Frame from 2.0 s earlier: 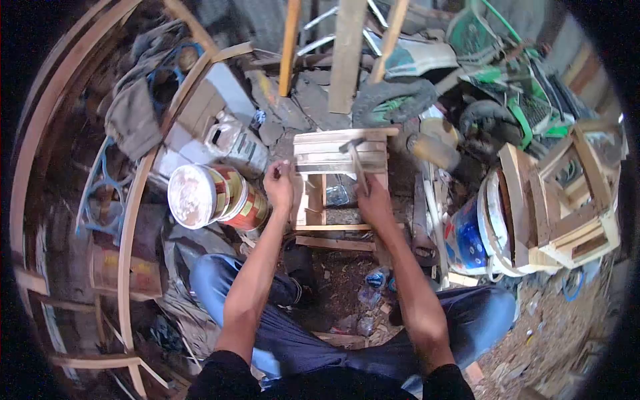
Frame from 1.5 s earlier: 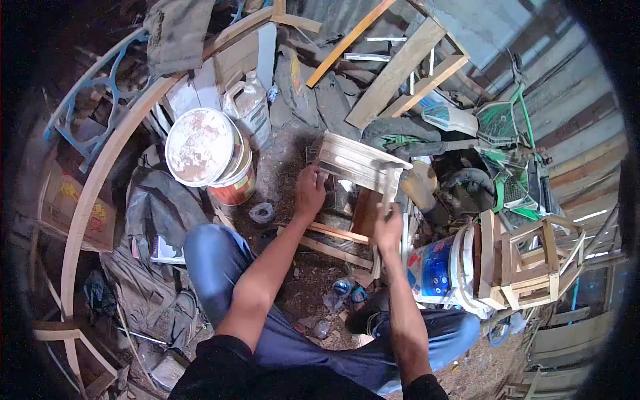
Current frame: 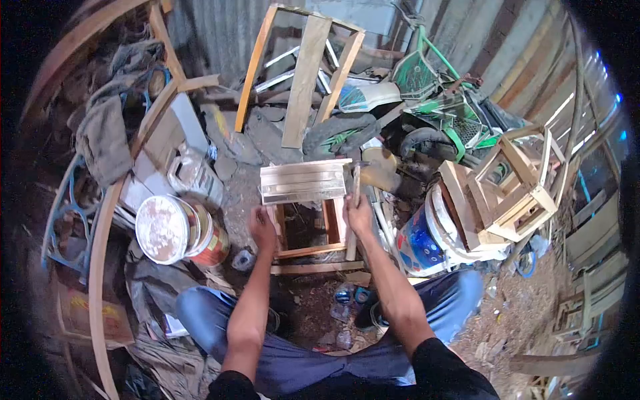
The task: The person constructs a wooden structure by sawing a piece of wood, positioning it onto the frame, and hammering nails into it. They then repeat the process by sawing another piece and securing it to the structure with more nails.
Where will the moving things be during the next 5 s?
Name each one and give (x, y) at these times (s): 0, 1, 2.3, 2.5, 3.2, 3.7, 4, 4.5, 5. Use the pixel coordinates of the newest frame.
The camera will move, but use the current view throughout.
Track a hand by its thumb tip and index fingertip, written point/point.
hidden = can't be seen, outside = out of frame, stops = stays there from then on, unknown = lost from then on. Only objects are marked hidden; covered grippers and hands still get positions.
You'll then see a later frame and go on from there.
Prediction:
hammer with wooden handle: (356, 192) (382, 212) (355, 206) (355, 205) (356, 201) (356, 203) (357, 204) (364, 193) (356, 200)
left hand: (264, 209)/(263, 209) (341, 191)/(342, 187) stops
right hand: (349, 195)/(355, 194) (380, 219)/(378, 222) (358, 224)/(363, 220) (360, 223)/(365, 220) (360, 219)/(364, 220) (358, 221)/(363, 222) (360, 219)/(364, 220) (362, 216)/(368, 213) (360, 219)/(365, 219)

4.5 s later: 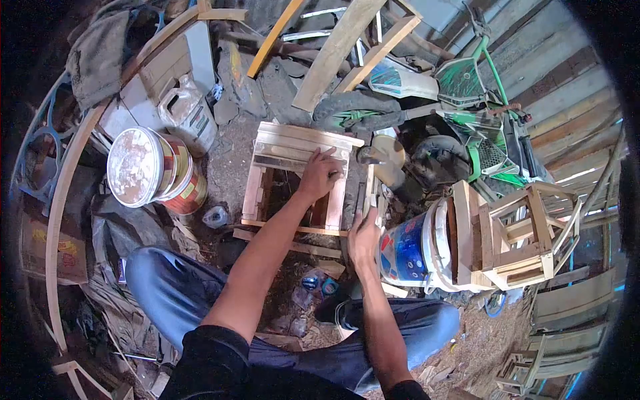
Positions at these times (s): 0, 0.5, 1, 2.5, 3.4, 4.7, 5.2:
hammer with wooden handle: (369, 186) (357, 191) (363, 190) (358, 187) (373, 184) (357, 209) (357, 205)
left hand: (339, 176)/(339, 174) (340, 175)/(342, 171) (338, 176)/(342, 169) (332, 143)/(326, 127) (332, 144)/(326, 127) (350, 176)/(347, 174) (335, 152)/(339, 143)
right hand: (360, 211)/(366, 209) (356, 213)/(361, 215) (356, 215)/(362, 212) (355, 209)/(360, 213) (363, 208)/(367, 210) (351, 225)/(349, 226) (352, 220)/(350, 223)

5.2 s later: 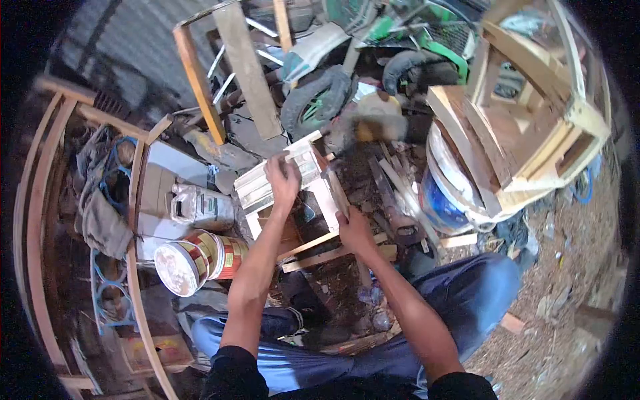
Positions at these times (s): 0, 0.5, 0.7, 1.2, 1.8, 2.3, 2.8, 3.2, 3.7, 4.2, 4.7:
hammer with wooden handle: (339, 194) (334, 192) (326, 195) (326, 191) (325, 188) (319, 170) (320, 169) (327, 175) (331, 156) (335, 162) (332, 162)
left hand: (289, 164)/(286, 155) (285, 162)/(272, 151) (283, 162)/(269, 151) (284, 163)/(270, 151) (284, 164)/(272, 152) (286, 164)/(272, 152) (284, 162)/(270, 152) (286, 162)/(270, 151) (288, 163)/(271, 151) (303, 187)/(299, 176) (308, 182)/(287, 154)
right hand: (340, 212)/(347, 213) (332, 196)/(332, 206) (325, 201)/(326, 213) (325, 200)/(330, 211) (335, 202)/(345, 200) (323, 187)/(336, 182) (326, 183)/(342, 182) (337, 191)/(352, 188) (332, 177)/(344, 175) (340, 180)/(352, 175) (344, 173)/(347, 161)

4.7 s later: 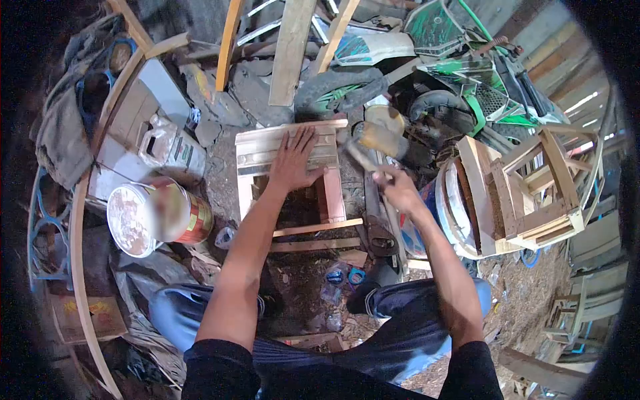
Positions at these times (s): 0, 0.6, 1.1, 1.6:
hammer with wooden handle: (363, 160) (358, 159) (363, 151) (355, 142)
right hand: (374, 176)/(376, 165) (375, 170)/(378, 165) (379, 163)/(380, 158) (372, 155)/(377, 147)

